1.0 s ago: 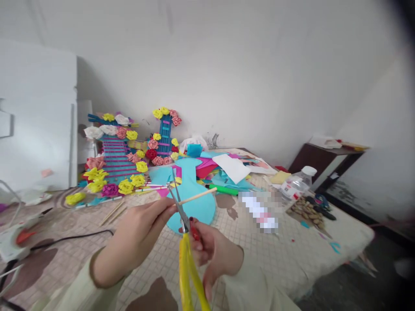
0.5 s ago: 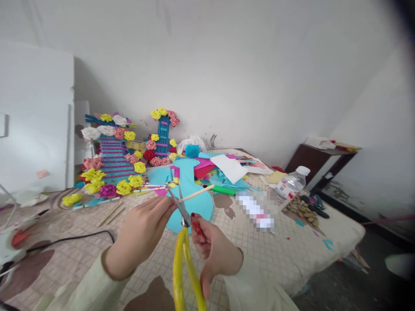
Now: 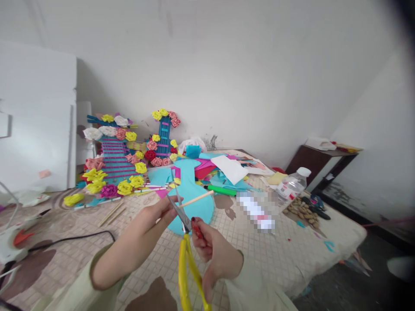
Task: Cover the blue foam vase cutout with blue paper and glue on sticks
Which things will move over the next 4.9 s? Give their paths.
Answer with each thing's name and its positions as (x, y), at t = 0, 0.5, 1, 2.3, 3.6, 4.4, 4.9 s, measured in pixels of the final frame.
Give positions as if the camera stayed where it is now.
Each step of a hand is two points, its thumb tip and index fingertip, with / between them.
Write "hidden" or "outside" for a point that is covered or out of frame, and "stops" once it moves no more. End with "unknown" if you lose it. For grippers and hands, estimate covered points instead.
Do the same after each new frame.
scissors with yellow and red handles: (187, 238) (183, 240) (186, 241) (210, 245) hidden (240, 231) (240, 231)
thin wooden stick: (183, 205) (182, 206) (183, 208) (160, 193) (159, 220) (169, 227) (164, 223)
left hand: (178, 209)/(178, 217) (176, 210)/(176, 218) (178, 214)/(188, 215) (157, 196)/(171, 191) (158, 227)/(163, 232) (161, 234)/(170, 232) (148, 236)/(162, 227)
right hand: (207, 294)/(189, 234) outside/(193, 246) outside/(191, 236) (214, 288)/(206, 239) unknown

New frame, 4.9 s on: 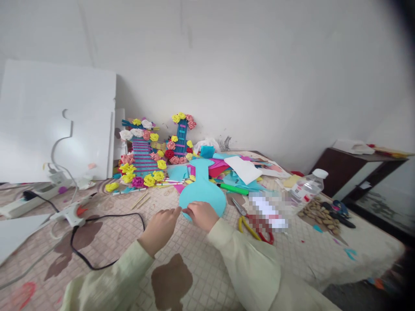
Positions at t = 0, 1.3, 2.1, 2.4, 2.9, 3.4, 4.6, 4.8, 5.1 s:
scissors with yellow and red handles: (250, 223) (250, 223) (252, 223) (241, 202) (195, 199) (193, 208) stops
thin wooden stick: (182, 210) (177, 213) (186, 185) (172, 190) (165, 197) (168, 207) (171, 209) stops
left hand: (170, 218)/(180, 213) (182, 210)/(174, 220) (194, 187)/(195, 190) (177, 188)/(179, 194) (168, 197)/(171, 197) (171, 204)/(176, 203) (172, 206)/(177, 209) stops
right hand: (183, 211)/(186, 216) (182, 203)/(183, 201) (251, 224)/(251, 226) (239, 208)/(239, 199) (186, 222)/(197, 194) (188, 223)/(197, 206) (188, 223)/(198, 212) (187, 223)/(198, 212) (186, 219)/(199, 214)

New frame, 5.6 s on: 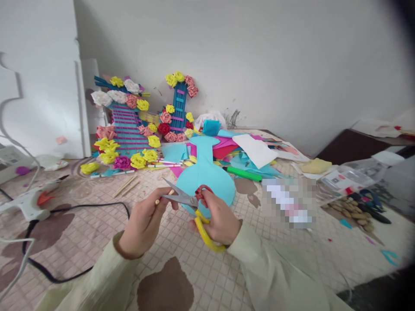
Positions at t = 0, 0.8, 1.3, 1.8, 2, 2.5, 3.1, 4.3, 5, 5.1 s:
scissors with yellow and red handles: (198, 209) (198, 209) (198, 207) (198, 208) (199, 208) (199, 205) (205, 198) (210, 194) (211, 190) (215, 189)
thin wooden stick: (158, 201) (162, 206) (161, 208) (164, 208) (162, 207) (162, 206) (169, 198) (142, 186) (131, 189) (131, 189)
left hand: (166, 199)/(176, 198) (166, 201)/(175, 204) (165, 201)/(175, 203) (169, 202)/(177, 207) (167, 201)/(176, 203) (168, 201)/(175, 208) (176, 198)/(183, 190) (150, 187)/(150, 188) (119, 186)/(120, 186) (116, 190)/(118, 191)
right hand: (186, 223)/(197, 203) (187, 224)/(198, 206) (187, 221)/(199, 205) (188, 218)/(202, 207) (188, 219)/(201, 205) (188, 216)/(201, 202) (194, 203)/(205, 207) (197, 200)/(206, 202) (202, 195)/(209, 196) (208, 194)/(213, 193)

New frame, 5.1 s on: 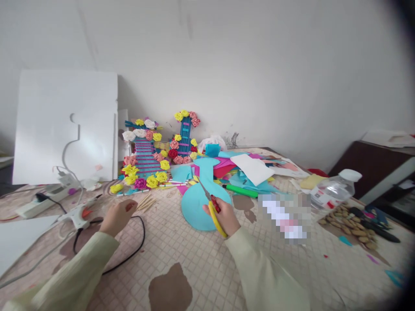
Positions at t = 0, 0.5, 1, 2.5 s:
scissors with yellow and red handles: (211, 204) (263, 243) (256, 240) (264, 245)
left hand: (136, 206)/(137, 206) (141, 209)/(141, 211) (137, 208)/(137, 209) (190, 194)/(189, 192)
right hand: (205, 208)/(210, 208) (260, 244)/(260, 236) (259, 241)/(259, 232) (230, 263)/(229, 277)

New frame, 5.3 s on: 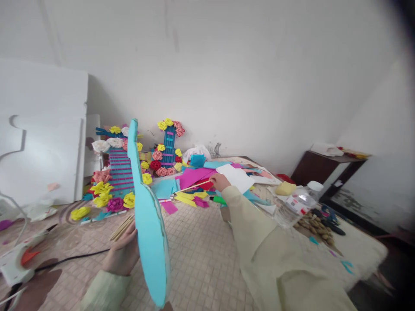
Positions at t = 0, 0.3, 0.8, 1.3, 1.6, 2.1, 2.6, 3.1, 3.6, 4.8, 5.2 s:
scissors with yellow and red handles: (279, 291) (279, 291) (279, 291) (279, 291) (279, 291) (279, 291) (269, 292) (273, 297) (271, 295) (215, 220) (197, 229)
blue foam vase cutout: (148, 220) (166, 218) (184, 227) (190, 237) stops
long wooden stick: (196, 185) (220, 183) (203, 224) (194, 241) (192, 245) (177, 250) (164, 283) (170, 263) (155, 269) (118, 239) (120, 238)
left hand: (140, 229)/(142, 217) (147, 230)/(147, 218) (155, 223)/(151, 219) (187, 253)/(193, 246) (185, 259)/(190, 250) (182, 250)/(186, 246) (173, 265)/(180, 254) (174, 269)/(181, 254) (163, 252)/(162, 244) (124, 252)/(129, 252) (122, 250)/(124, 252)
right hand: (207, 180)/(208, 178) (241, 178)/(236, 179) (239, 211)/(234, 212) (215, 229)/(213, 231) (215, 228)/(216, 231) outside (255, 256)/(257, 251) (255, 262)/(254, 257) (230, 238)/(235, 237) (200, 212)/(207, 207) (186, 228)/(194, 221)

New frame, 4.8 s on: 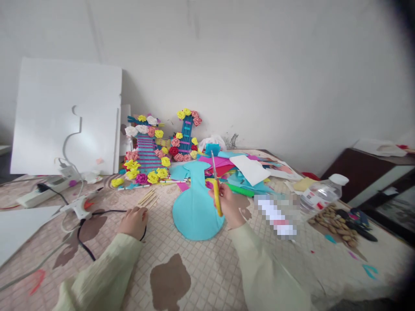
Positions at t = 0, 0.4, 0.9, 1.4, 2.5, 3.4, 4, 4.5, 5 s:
scissors with yellow and red handles: (216, 186) (202, 194) (206, 194) (205, 195) (204, 197) (217, 189) (204, 198) stops
long wooden stick: (143, 203) (145, 204) (144, 212) (146, 205) (147, 207) (147, 206) (165, 188) (186, 179) (188, 183)
left hand: (147, 213)/(150, 215) (146, 212)/(147, 214) (144, 217)/(143, 214) (148, 210)/(149, 211) (146, 217)/(150, 213) (147, 209)/(147, 212) (170, 186)/(168, 190) (189, 178)/(187, 180) (193, 181)/(193, 184)
right hand: (209, 190)/(215, 188) (196, 202)/(203, 199) (198, 202)/(204, 200) (197, 203)/(203, 201) (195, 205)/(203, 202) (208, 193)/(214, 192) (192, 205)/(200, 205) (192, 208)/(197, 204) (191, 210)/(196, 206)

